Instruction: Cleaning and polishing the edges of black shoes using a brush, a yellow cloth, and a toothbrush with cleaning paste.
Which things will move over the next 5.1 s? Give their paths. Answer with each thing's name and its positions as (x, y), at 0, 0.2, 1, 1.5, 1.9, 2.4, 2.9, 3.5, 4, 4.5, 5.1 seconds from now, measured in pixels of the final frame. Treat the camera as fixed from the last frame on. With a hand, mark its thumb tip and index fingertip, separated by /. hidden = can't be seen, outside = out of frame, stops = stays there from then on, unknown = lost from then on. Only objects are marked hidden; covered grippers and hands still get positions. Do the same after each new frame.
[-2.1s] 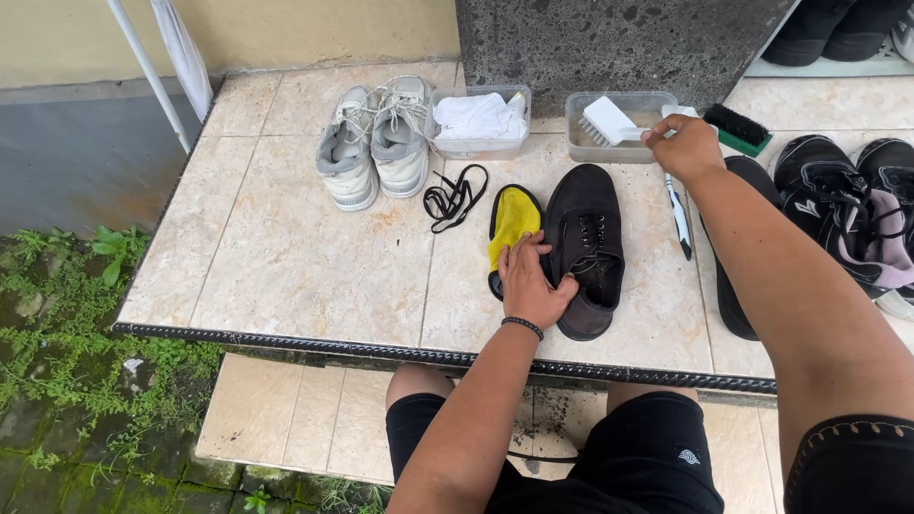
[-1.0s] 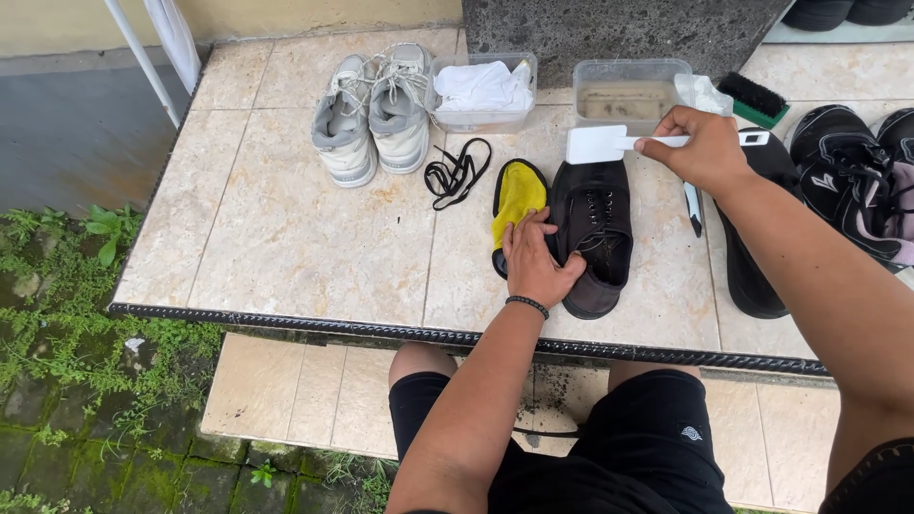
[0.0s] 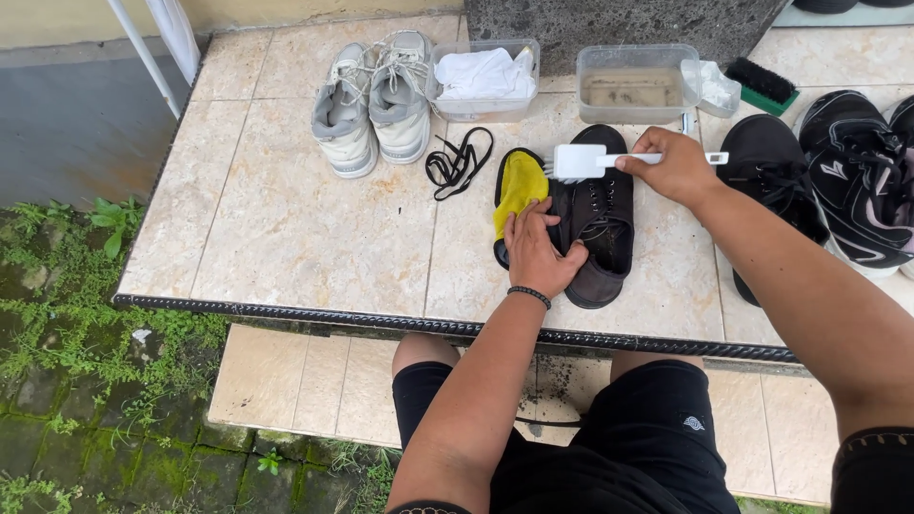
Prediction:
white scrub brush with long handle: (617, 161) (625, 135) (658, 121) (633, 143) (630, 149) (625, 176) (668, 140) (692, 184) (669, 85) (637, 90) (647, 67)
black canvas shoe without laces: (596, 221) (594, 221) (594, 218) (594, 221) (594, 220) (594, 220) (593, 217) (591, 208) (580, 207) (563, 207) (562, 206)
left hand: (578, 244)/(555, 226) (579, 244)/(554, 226) (576, 245)/(556, 227) (575, 245)/(555, 227) (575, 245)/(556, 227) (576, 244)/(556, 226) (577, 242)/(554, 225) (595, 231)/(605, 203) (554, 220)/(567, 197) (536, 224)/(540, 205) (537, 224)/(540, 203)
right hand: (622, 161)/(636, 156) (629, 136)/(644, 132) (655, 119)/(683, 116) (631, 140)/(651, 141) (624, 146)/(648, 147) (621, 176)/(642, 173) (667, 143)/(688, 142) (706, 188)/(705, 197) (681, 101)/(685, 88) (654, 95)/(652, 87) (666, 81)/(668, 67)

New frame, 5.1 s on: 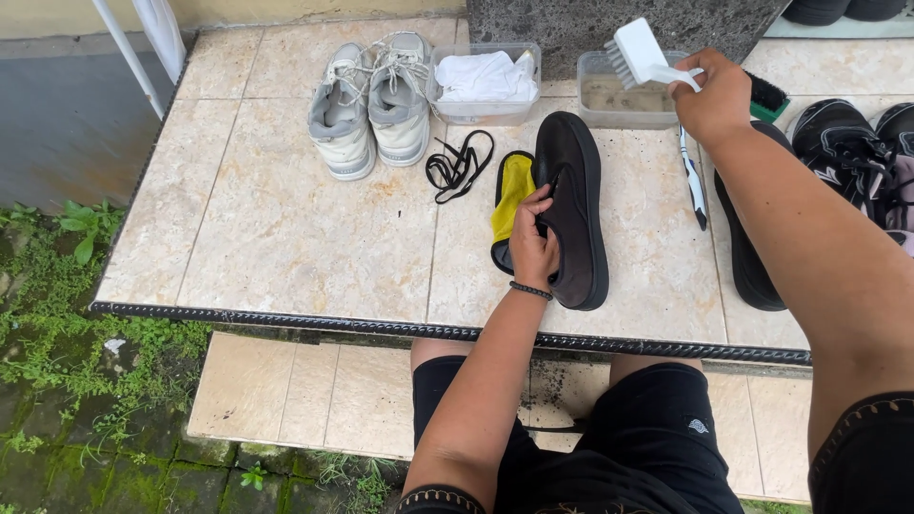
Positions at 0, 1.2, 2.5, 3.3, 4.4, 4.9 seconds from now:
white scrub brush with long handle: (657, 70) (624, 191) (612, 264) (609, 269) (644, 291) (685, 283)
black canvas shoe without laces: (573, 208) (574, 213) (570, 202) (570, 203) (593, 214) (585, 206)
left hand: (546, 227)/(550, 205) (539, 210)/(537, 202) (539, 208)/(532, 201) (541, 212)/(537, 199) (589, 191)/(577, 191) (600, 208)/(590, 181)
right hand: (676, 84)/(678, 70) (650, 202)/(635, 183) (617, 307)/(618, 260) (614, 312)/(617, 265) (652, 319)/(647, 285) (702, 309)/(691, 273)

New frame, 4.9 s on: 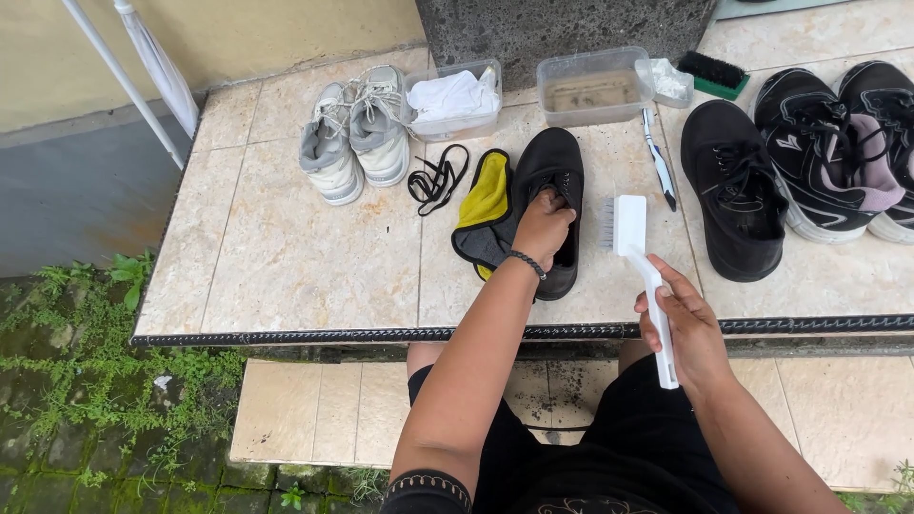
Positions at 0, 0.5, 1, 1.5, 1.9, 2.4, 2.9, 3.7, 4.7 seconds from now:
white scrub brush with long handle: (644, 268) (627, 110) (590, 108) (594, 95) (618, 195) (626, 194) (645, 202) (608, 181) (629, 202)
left hand: (561, 207)/(554, 183) (581, 192)/(559, 198) (565, 202)/(568, 205) (562, 205)/(566, 215) (553, 214)/(559, 224) (552, 216)/(547, 227) (551, 215)/(544, 229) (553, 215)/(547, 226) (530, 219)/(539, 230)
right hand: (661, 291)/(650, 258) (623, 124)/(632, 102) (587, 119)/(595, 105) (599, 110)/(602, 90) (631, 209)/(621, 196) (642, 205)/(631, 191) (668, 206)/(646, 196) (621, 188)/(605, 174) (652, 215)/(629, 198)

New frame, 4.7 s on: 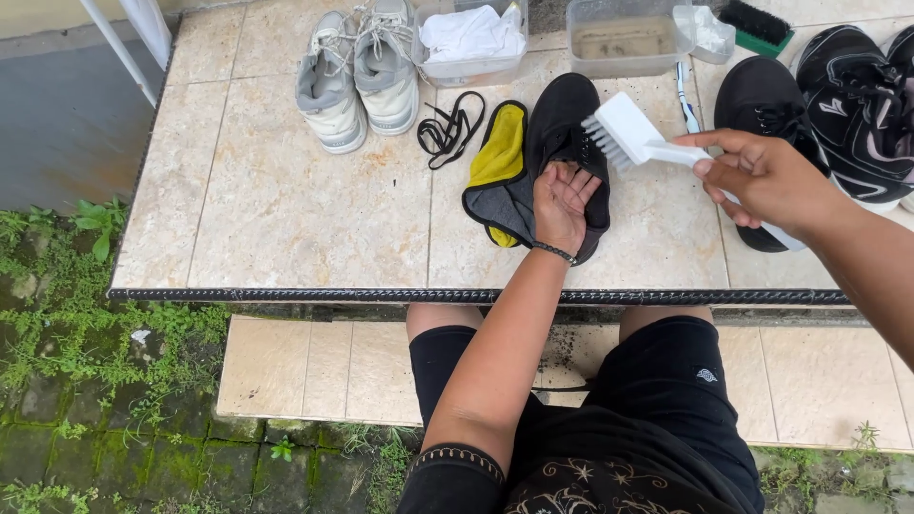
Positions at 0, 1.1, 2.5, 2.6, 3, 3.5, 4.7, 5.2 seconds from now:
white scrub brush with long handle: (671, 151) (655, 154) (717, 168) (699, 143) (628, 187) (662, 134) (632, 49) (640, 27)
black canvas shoe without laces: (567, 160) (568, 162) (573, 164) (573, 165) (563, 169) (565, 161) (589, 160) (583, 156)
left hand: (553, 168)/(562, 181) (547, 171)/(556, 184) (554, 162)/(548, 153) (556, 164)/(556, 158) (530, 182)/(536, 175) (535, 169)/(533, 165) (604, 261)/(610, 236) (623, 245)/(608, 233)
right hand: (697, 166)/(670, 147) (676, 176)/(655, 148) (738, 184)/(721, 163) (716, 154)/(699, 134) (655, 206)/(635, 184) (678, 151)/(662, 125) (636, 55)/(634, 40) (644, 37)/(649, 11)

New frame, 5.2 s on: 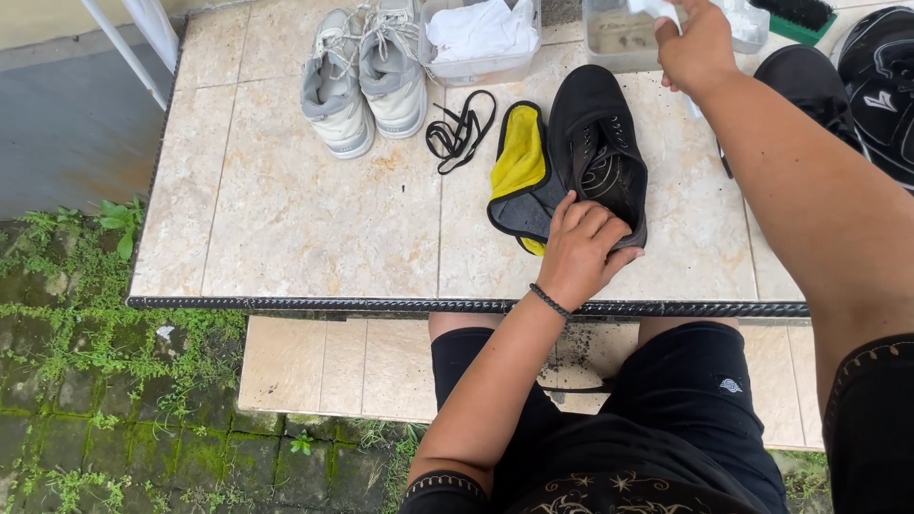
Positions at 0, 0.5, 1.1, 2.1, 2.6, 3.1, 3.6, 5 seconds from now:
white scrub brush with long handle: (663, 11) (698, 124) (617, 210) (611, 193) (611, 197) (633, 197) (637, 192) (637, 208)
black canvas shoe without laces: (600, 154) (587, 161) (582, 177) (580, 174) (580, 172) (576, 172) (580, 165) (583, 150)
left hand: (641, 248)/(626, 236) (565, 197)/(578, 207) (525, 182)/(547, 203) (499, 180)/(522, 198) (498, 182)/(519, 195) (497, 180)/(522, 193) (502, 191)/(527, 217) (515, 210)/(541, 231)
right hand: (667, 23)/outside (712, 139)/(695, 130) (643, 222)/(643, 224) (607, 195)/(629, 197) (610, 202)/(629, 205) (630, 202)/(650, 208) (640, 194)/(651, 204) (644, 210)/(657, 214)

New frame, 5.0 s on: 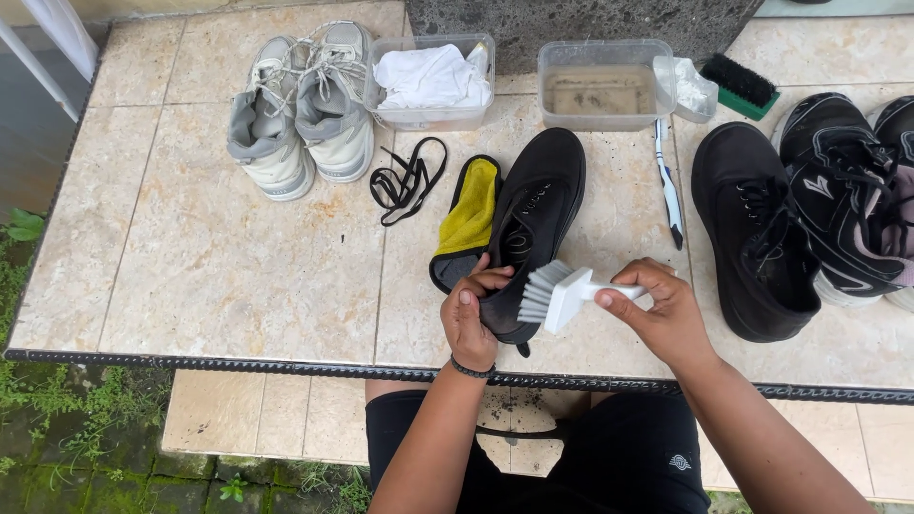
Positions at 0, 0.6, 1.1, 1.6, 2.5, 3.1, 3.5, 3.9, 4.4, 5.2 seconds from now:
white scrub brush with long handle: (588, 291) (620, 203) (617, 176) (632, 171) (609, 135) (604, 106) (587, 108) (589, 108) (606, 92) (642, 192)
black canvas shoe without laces: (534, 228) (538, 234) (542, 234) (544, 236) (543, 222) (529, 228) (518, 238) (519, 242) (516, 249) (509, 247)
left hand: (460, 288)/(488, 311) (478, 296)/(501, 318) (483, 298)/(504, 320) (485, 300)/(505, 323) (503, 297)/(517, 318) (501, 297)/(525, 309) (503, 300)/(518, 316) (507, 300)/(524, 313) (500, 302)/(519, 315) (451, 254)/(483, 262)
right hand: (595, 294)/(609, 299) (645, 213)/(629, 238) (637, 196)/(619, 204) (643, 197)/(628, 196) (627, 158)/(606, 154) (610, 105)/(594, 114) (584, 98)/(581, 116) (584, 94)/(582, 115) (607, 95)/(602, 103) (667, 202)/(658, 216)

